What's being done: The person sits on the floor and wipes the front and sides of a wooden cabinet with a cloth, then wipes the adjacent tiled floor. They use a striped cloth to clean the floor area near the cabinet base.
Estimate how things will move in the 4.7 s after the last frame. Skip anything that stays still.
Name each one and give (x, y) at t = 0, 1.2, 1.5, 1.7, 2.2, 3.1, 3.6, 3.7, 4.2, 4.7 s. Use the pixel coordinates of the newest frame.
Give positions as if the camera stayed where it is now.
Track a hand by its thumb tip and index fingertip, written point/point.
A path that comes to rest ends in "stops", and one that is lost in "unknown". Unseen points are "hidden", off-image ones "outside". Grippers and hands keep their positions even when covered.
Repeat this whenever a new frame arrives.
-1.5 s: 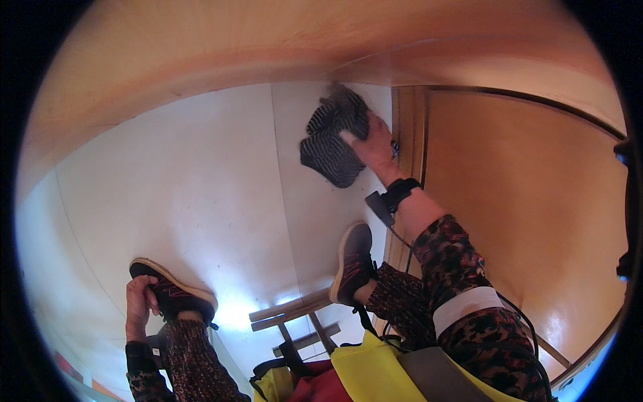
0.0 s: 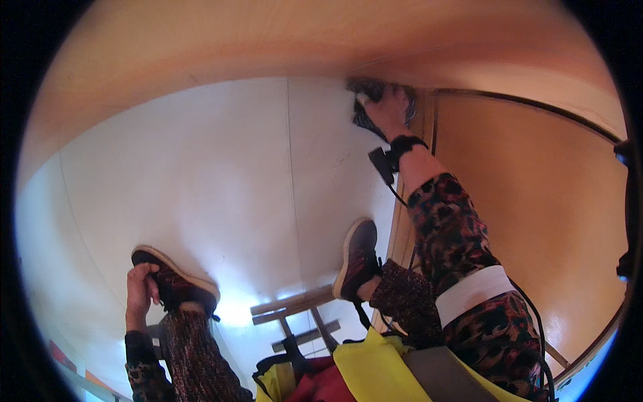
dark striped cloth: (376, 107) (376, 115) (361, 111) (326, 117) (284, 156) (287, 150) (289, 127) (276, 114) (179, 130) (249, 116)
right hand: (364, 98)/(386, 83) (378, 97)/(397, 87) (361, 93)/(374, 81) (326, 99)/(343, 86) (288, 155)/(267, 138) (298, 150)/(292, 131) (287, 130)/(282, 111) (277, 112)/(280, 98) (176, 131)/(177, 114) (248, 90)/(257, 72)

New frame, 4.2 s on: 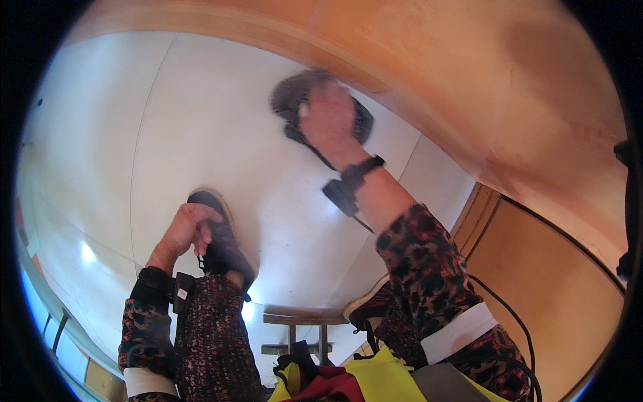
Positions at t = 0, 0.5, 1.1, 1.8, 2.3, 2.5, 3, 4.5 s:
dark striped cloth: (311, 109) (373, 138) (348, 117) (363, 122) (337, 116) (404, 149) (401, 147) (432, 170)
left hand: (209, 210)/(217, 222) (208, 206)/(216, 221) (205, 207)/(214, 220) (206, 207)/(215, 220) (197, 206)/(205, 218) (192, 203)/(200, 216) (189, 201)/(195, 215) (185, 199)/(190, 214)
right hand: (308, 108)/(318, 94) (387, 119)/(398, 109) (367, 93)/(367, 89) (382, 96)/(384, 90) (371, 98)/(372, 99) (423, 140)/(423, 136) (415, 150)/(418, 141) (455, 165)/(455, 166)

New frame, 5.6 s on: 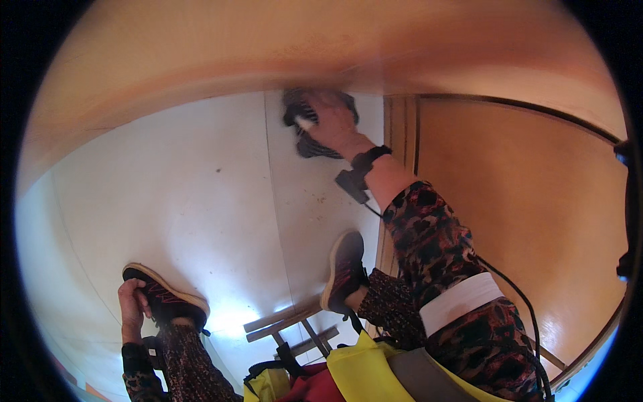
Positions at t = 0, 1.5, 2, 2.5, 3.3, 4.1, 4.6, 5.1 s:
dark striped cloth: (314, 123) (356, 132) (359, 129) (244, 139) (178, 139) (145, 163) (97, 214) (233, 269)
left hand: (129, 278)/(141, 286) (130, 277)/(142, 284) (133, 278)/(145, 286) (137, 276)/(149, 283) (145, 274)/(157, 280) (141, 275)/(155, 278) (143, 274)/(155, 277) (132, 275)/(146, 277)
right hand: (301, 116)/(303, 94) (358, 122)/(388, 108) (356, 103)/(365, 93) (231, 137)/(237, 113) (164, 152)/(159, 122) (145, 171)/(135, 126) (106, 231)/(89, 235) (241, 285)/(230, 291)

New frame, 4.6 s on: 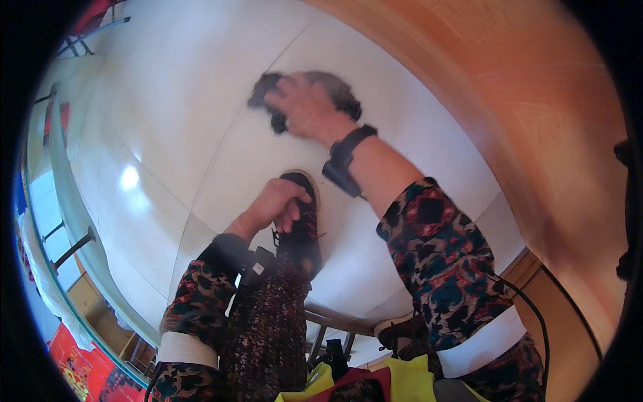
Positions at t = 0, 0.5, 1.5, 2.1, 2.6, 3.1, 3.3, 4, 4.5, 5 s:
dark striped cloth: (306, 98) (363, 258) (334, 308) (487, 222) (391, 275) (410, 336) (503, 263) (471, 266) (419, 293) (355, 350)
left hand: (300, 190)/(305, 204) (284, 178)/(289, 192) (279, 181)/(279, 195) (275, 171)/(277, 185) (261, 158)/(263, 169) (259, 157)/(260, 169) (256, 156)/(257, 168) (250, 152)/(254, 162) stops
right hand: (297, 119)/(275, 101) (355, 273)/(343, 270) (346, 313)/(338, 302) (489, 222)/(490, 192) (387, 292)/(388, 274) (413, 341)/(408, 319) (510, 276)/(509, 249) (455, 280)/(469, 276) (395, 301)/(404, 299) (366, 363)/(360, 348)

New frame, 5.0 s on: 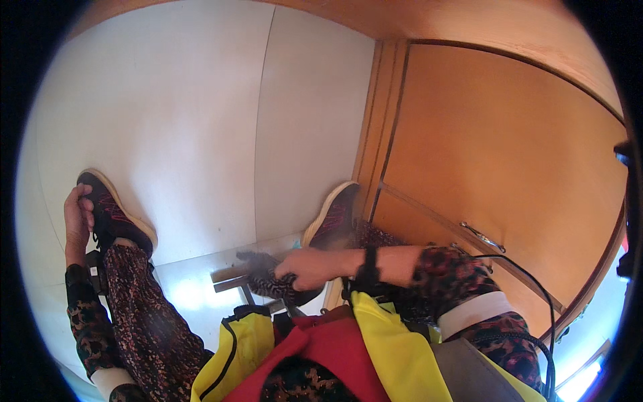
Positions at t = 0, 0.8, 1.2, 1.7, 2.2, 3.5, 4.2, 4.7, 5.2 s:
dark striped cloth: (276, 278) (369, 82) (324, 128) (239, 262) (348, 117) (201, 149) (115, 87) (224, 270) (246, 47)
left hand: (78, 184)/(87, 190) (76, 187)/(85, 193) (73, 188)/(82, 193) (75, 188)/(84, 194) (74, 189)/(83, 196) (82, 188)/(93, 196) (88, 181)/(100, 186) (82, 177)/(93, 182) (79, 178)/(90, 183)
right hand: (297, 284)/(282, 273) (367, 77)/(386, 56) (312, 145)/(317, 124) (232, 265)/(213, 252) (339, 128)/(363, 106) (211, 147)/(204, 110) (116, 97)/(98, 83) (235, 279)/(227, 273) (221, 49)/(220, 16)

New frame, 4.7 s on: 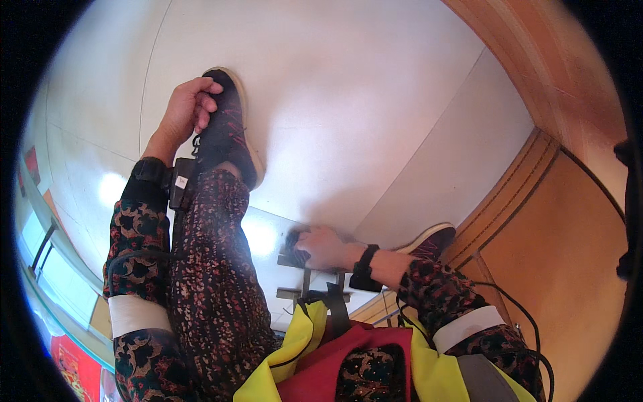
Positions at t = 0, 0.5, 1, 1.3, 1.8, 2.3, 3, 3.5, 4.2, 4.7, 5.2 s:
dark striped cloth: (302, 246) (450, 66) (342, 203) (352, 236) (448, 91) (364, 244) (440, 182) (408, 219) (376, 195) (460, 133) (304, 135)
left hand: (206, 78)/(216, 90) (200, 77)/(209, 89) (198, 77)/(206, 88) (193, 78)/(202, 90) (189, 80)/(196, 91) (187, 80)/(194, 92) (180, 80)/(188, 89) (185, 83)/(192, 93) (182, 84)/(189, 94) (195, 88)/(202, 100) (198, 90)/(206, 104)
right hand: (309, 260)/(303, 249) (433, 55)/(435, 21) (338, 211)/(333, 208) (350, 237)/(338, 212) (433, 100)/(439, 70) (365, 243)/(358, 213) (433, 199)/(437, 177) (415, 227)/(408, 206) (376, 206)/(378, 197) (458, 148)/(479, 133) (307, 153)/(295, 139)

